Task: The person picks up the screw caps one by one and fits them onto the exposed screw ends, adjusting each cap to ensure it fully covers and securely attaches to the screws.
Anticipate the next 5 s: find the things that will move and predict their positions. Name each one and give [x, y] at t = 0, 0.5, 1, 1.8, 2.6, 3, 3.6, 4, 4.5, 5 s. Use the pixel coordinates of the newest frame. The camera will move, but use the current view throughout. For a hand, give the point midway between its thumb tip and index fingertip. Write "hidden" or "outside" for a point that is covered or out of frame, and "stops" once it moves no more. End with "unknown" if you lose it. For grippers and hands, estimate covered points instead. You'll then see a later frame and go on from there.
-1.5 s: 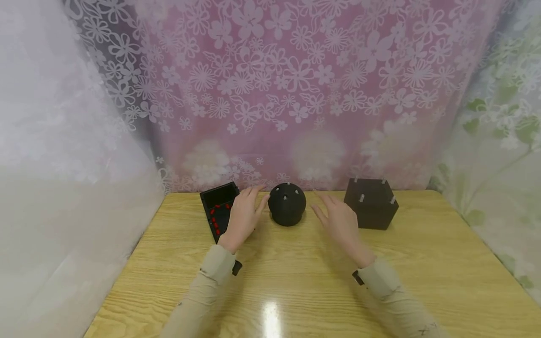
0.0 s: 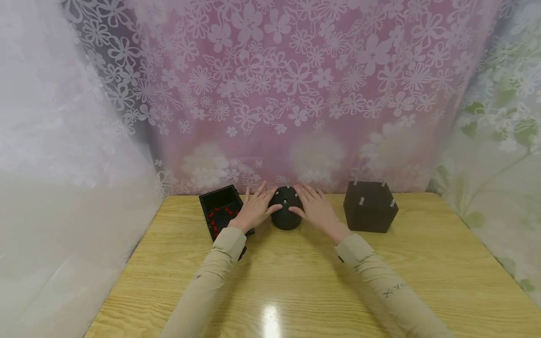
black sphere with screws: [287, 208] [287, 211] [288, 214] [290, 219] [291, 222] [291, 224] [292, 225] stops
left hand: [285, 196] [286, 199] [287, 202] [288, 207] [289, 211] stops
right hand: [298, 198] [299, 200] [300, 203] [302, 208] [303, 211] stops

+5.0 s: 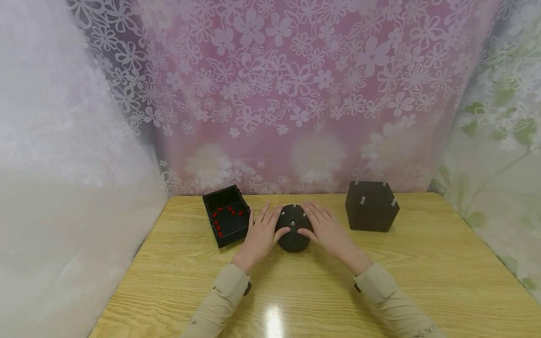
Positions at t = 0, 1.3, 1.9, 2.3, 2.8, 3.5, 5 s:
black sphere with screws: [293, 228] [294, 232] [295, 234] [295, 236] [296, 239] stops
left hand: [292, 217] [293, 221] [293, 223] [293, 225] [294, 228] stops
right hand: [306, 218] [307, 223] [307, 224] [307, 226] [308, 228] stops

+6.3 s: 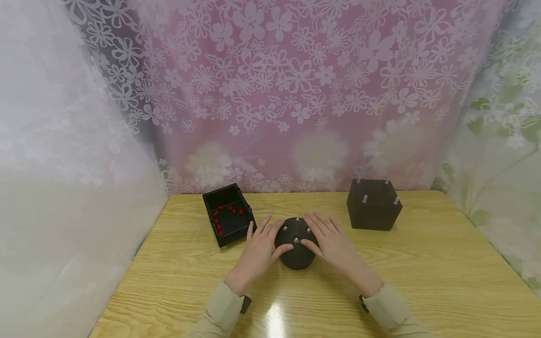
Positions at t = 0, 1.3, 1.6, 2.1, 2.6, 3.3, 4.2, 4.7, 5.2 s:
red screw cap: [233, 210] [233, 210] [233, 210] [234, 211] [235, 211] [235, 212] [238, 214] [251, 220] [262, 219]

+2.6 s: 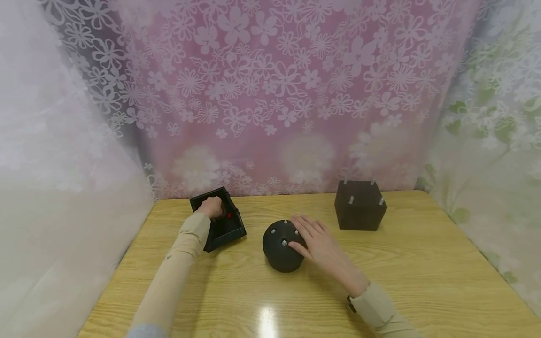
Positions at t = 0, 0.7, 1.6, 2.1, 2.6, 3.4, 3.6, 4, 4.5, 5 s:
red screw cap: [223, 215] [222, 216] [226, 218] [239, 223] [249, 222] [272, 215] [278, 214] [284, 217] stops
left hand: [229, 214] [229, 213] [236, 214] [248, 219] [257, 220] [279, 210] [283, 209] [291, 212] [292, 214] [293, 217]

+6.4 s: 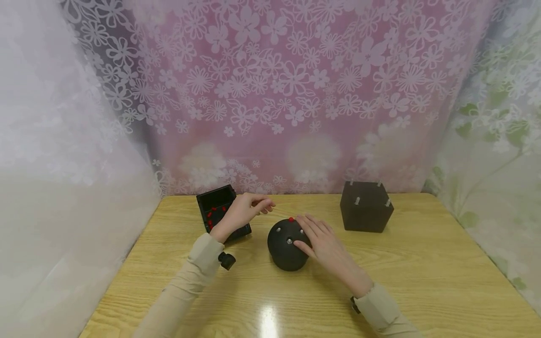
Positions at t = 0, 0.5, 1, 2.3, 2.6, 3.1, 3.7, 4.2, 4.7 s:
red screw cap: [235, 213] [235, 213] [235, 213] hidden [229, 212] [231, 208] [250, 203] [264, 207] [272, 210]
left hand: [278, 202] [245, 188] [238, 202] [240, 214] [239, 208] [241, 203] [260, 198] [272, 203] [280, 207]

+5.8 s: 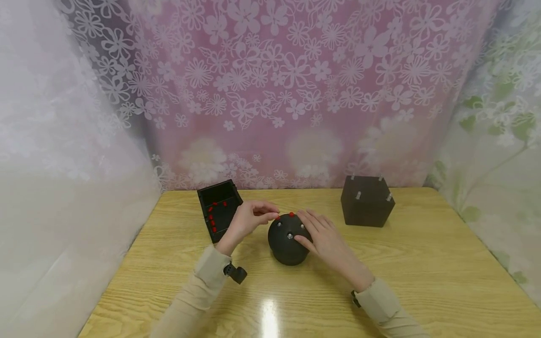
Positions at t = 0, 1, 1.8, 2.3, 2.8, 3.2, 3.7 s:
left hand: [284, 213] [289, 216] [278, 209] [260, 197] [240, 184] [236, 186] [235, 195]

